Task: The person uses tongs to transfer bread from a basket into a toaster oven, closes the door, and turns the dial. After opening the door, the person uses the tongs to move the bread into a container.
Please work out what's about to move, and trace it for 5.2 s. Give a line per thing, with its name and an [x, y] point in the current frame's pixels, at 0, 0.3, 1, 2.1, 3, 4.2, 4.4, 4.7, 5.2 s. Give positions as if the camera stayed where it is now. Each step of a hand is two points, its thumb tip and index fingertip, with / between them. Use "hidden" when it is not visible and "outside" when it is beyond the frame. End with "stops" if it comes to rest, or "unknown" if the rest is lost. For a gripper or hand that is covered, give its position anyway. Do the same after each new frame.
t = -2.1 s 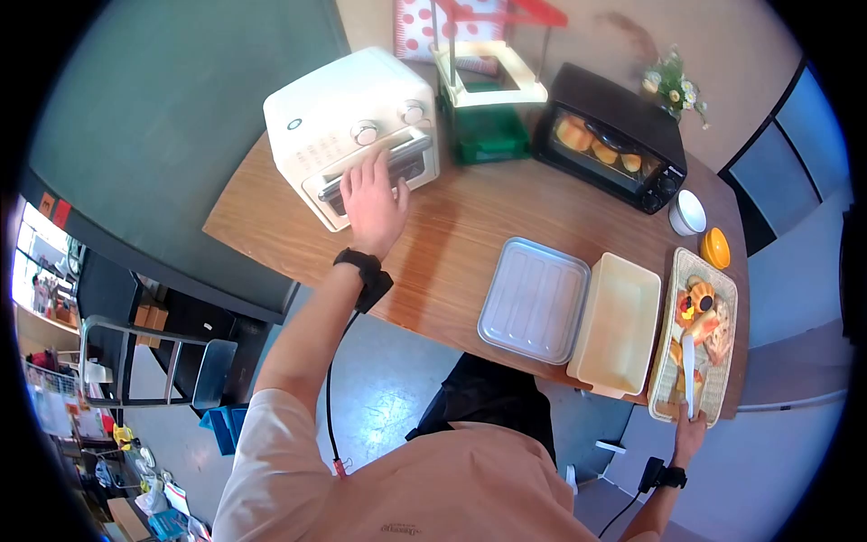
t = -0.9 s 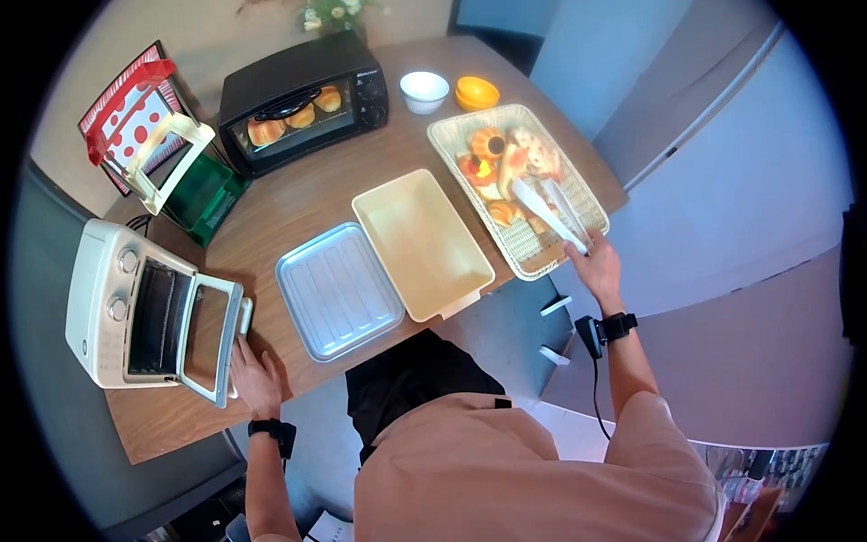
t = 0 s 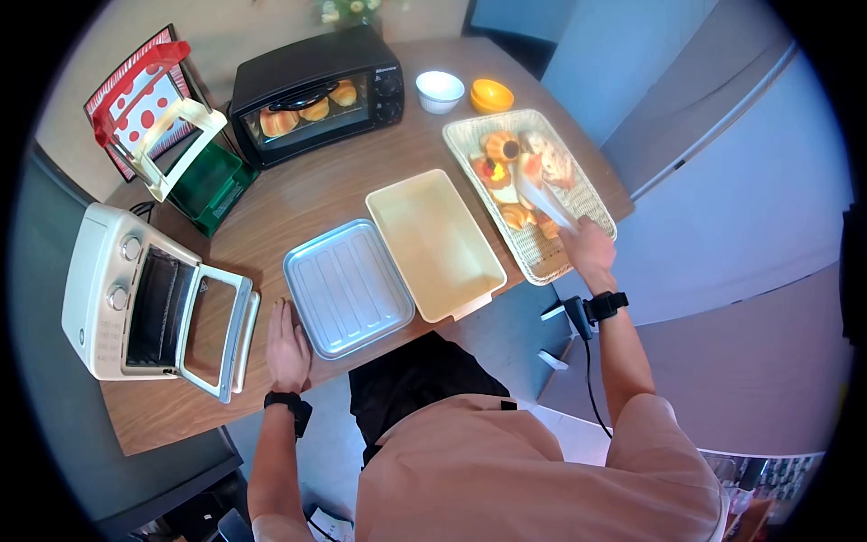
white tongs: [547, 203] [566, 218] [558, 204] [545, 196] [548, 202] [155, 281] [155, 277] [154, 279] [295, 227]
fruit-topped pastry: [492, 172] [492, 172] [492, 172] [518, 184] [517, 182] [149, 285] stops
bread wedge with orange crust: [531, 168] [547, 192] [540, 209] stops
left hand: [295, 327]/[286, 302] [295, 323]/[285, 298] [295, 324]/[285, 299] [295, 324]/[285, 299] [295, 324]/[285, 301] [302, 326]/[293, 310] [304, 331]/[294, 314] [304, 332]/[297, 320] [298, 325]/[286, 300]
right hand: [560, 226]/[577, 227] [584, 236]/[599, 235] [577, 223]/[600, 210] [584, 211]/[578, 190] [569, 224]/[583, 203] [171, 282]/[174, 260] [170, 277]/[172, 262] [171, 280]/[169, 258] [327, 252]/[341, 212]

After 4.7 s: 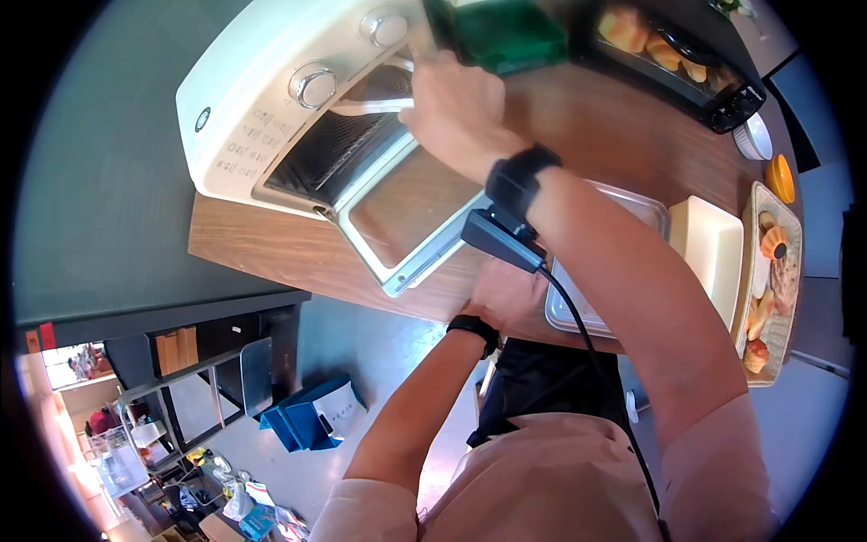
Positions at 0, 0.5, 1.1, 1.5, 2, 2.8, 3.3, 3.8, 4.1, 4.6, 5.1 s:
white tongs: [383, 92] [661, 193] [788, 259] [792, 294] [774, 326] [776, 314] [597, 204] [341, 145] [335, 139] [367, 148] [719, 264]
fluted pastry with dark center: [774, 243] [774, 243] [775, 244] [774, 258] [772, 284] [776, 280] [518, 148] [310, 148] [314, 140] [321, 131] [321, 131]
left hand: [541, 276]/[538, 255] [537, 263]/[544, 228] unknown
right hand: [413, 109]/[428, 80] [681, 255]/[703, 219] [792, 290]/[803, 298] [786, 327]/[796, 332] [768, 362]/[777, 365] [772, 351]/[780, 350] [649, 259]/[660, 215] [365, 163]/[389, 140] [372, 145]/[372, 134] [406, 183]/[422, 152] [717, 329]/[738, 309]

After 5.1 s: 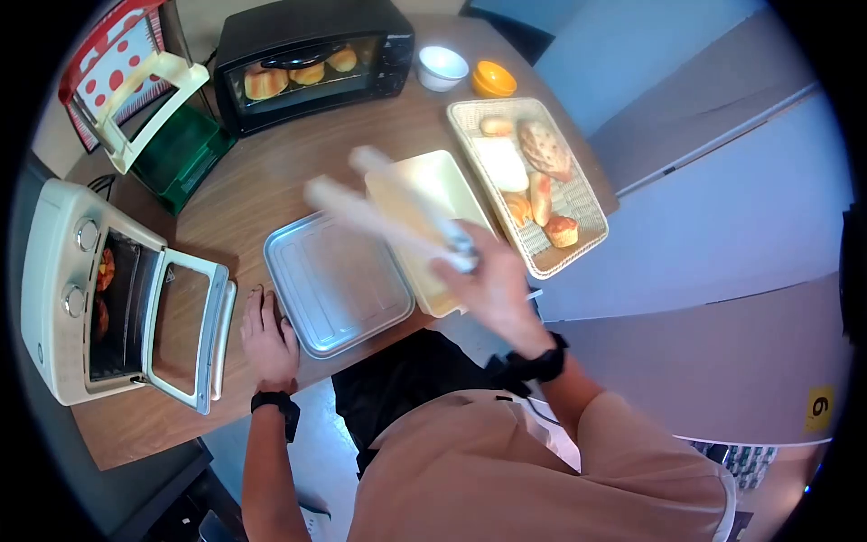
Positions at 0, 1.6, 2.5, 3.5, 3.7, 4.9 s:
white tongs: [396, 210] [561, 189] [563, 190] [558, 173] [544, 179] [447, 179]
bread wedge with orange crust: [540, 198] [532, 174] [516, 173] [512, 172] [512, 172] [383, 153]
right hand: [433, 260]/[455, 225] [585, 216]/[592, 194] [583, 216]/[595, 216] [568, 199]/[582, 201] [561, 202]/[576, 213] [492, 213]/[495, 216]

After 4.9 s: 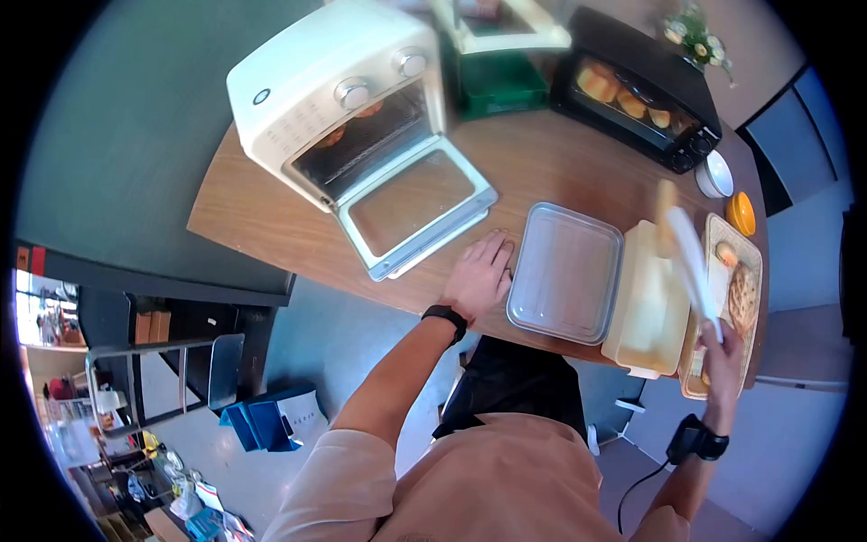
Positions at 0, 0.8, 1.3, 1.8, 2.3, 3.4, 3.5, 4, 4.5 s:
white tongs: [694, 271] [414, 152] [718, 301] [732, 326] [734, 286] [519, 213] [455, 185] [380, 140] [375, 142]
bread wedge with orange crust: [667, 217] [370, 148] [705, 235] [729, 304] stops
small oval bread roll: [726, 253] [726, 253] [726, 253] [726, 253] [727, 257] [468, 176] [409, 157] [362, 132] [354, 134]
left hand: [504, 266]/[507, 240] [499, 275]/[501, 257] [504, 268]/[512, 241] [507, 268]/[515, 240] [504, 269]/[514, 240] [504, 267]/[505, 240] [505, 268]/[505, 243] [504, 271]/[509, 245] [506, 269]/[508, 250]
right hand: [706, 319]/[702, 322] [426, 178]/[446, 194] [720, 343]/[712, 346] [729, 352]/[728, 369] [736, 307]/[746, 318] [560, 252]/[576, 218] [492, 214]/[512, 188] [396, 153]/[426, 142] [396, 155]/[425, 142]

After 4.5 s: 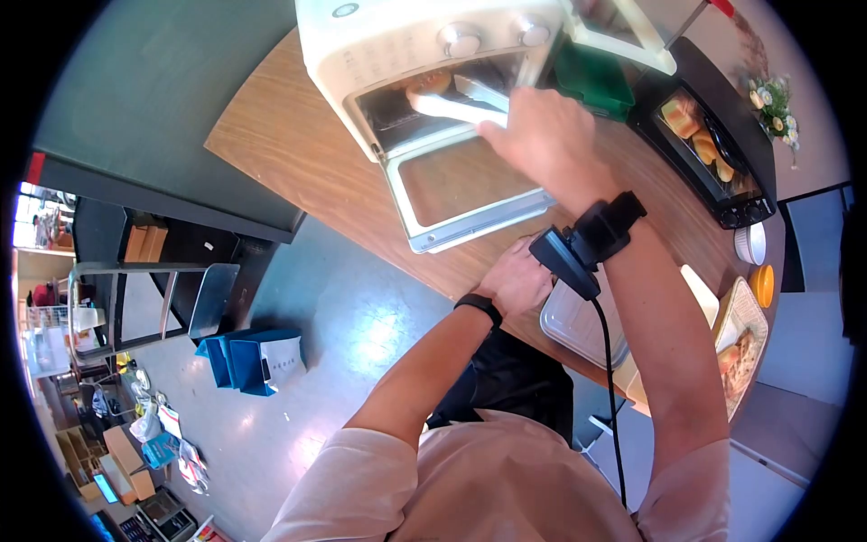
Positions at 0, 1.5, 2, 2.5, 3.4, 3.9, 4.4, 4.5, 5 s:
white toaster oven door: [465, 184] [465, 184] [465, 184] [469, 178] [462, 126] [454, 103] stops
white tongs: [465, 102] [503, 118] [747, 370] [715, 419] [716, 407] [713, 412] [719, 417] [723, 417] [717, 400]
left hand: [550, 274]/[557, 255] [548, 273]/[558, 246] [547, 273]/[559, 242] [543, 264]/[547, 224] [517, 188]/[537, 134] [499, 118]/[517, 64] [516, 203]/[552, 158] [525, 237]/[543, 199] [526, 247]/[521, 208]
right hand: [487, 124]/[519, 120] [526, 150]/[562, 153] [730, 401]/[733, 407] [689, 429]/[705, 442] [690, 426]/[708, 434] [691, 430]/[708, 437] [697, 430]/[713, 441] [701, 429]/[713, 439] [692, 412]/[710, 417]

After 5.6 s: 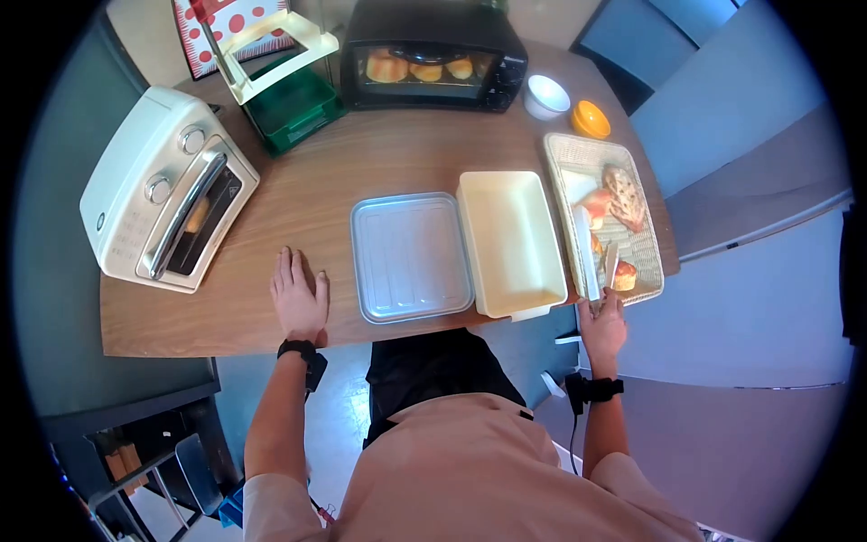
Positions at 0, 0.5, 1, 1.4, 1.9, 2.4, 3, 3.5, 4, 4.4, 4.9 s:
white tongs: [596, 257] [596, 251] [601, 258] [575, 261] [558, 238] stops
right hand: [587, 297]/[608, 286] [595, 298]/[602, 295] [608, 307]/[611, 296] [588, 297]/[597, 274] [569, 280]/[589, 253] [419, 220]/[421, 179] [182, 159]/[201, 123] [180, 151]/[201, 127] [178, 148]/[202, 132] [235, 202]/[258, 160] [465, 304]/[476, 270]

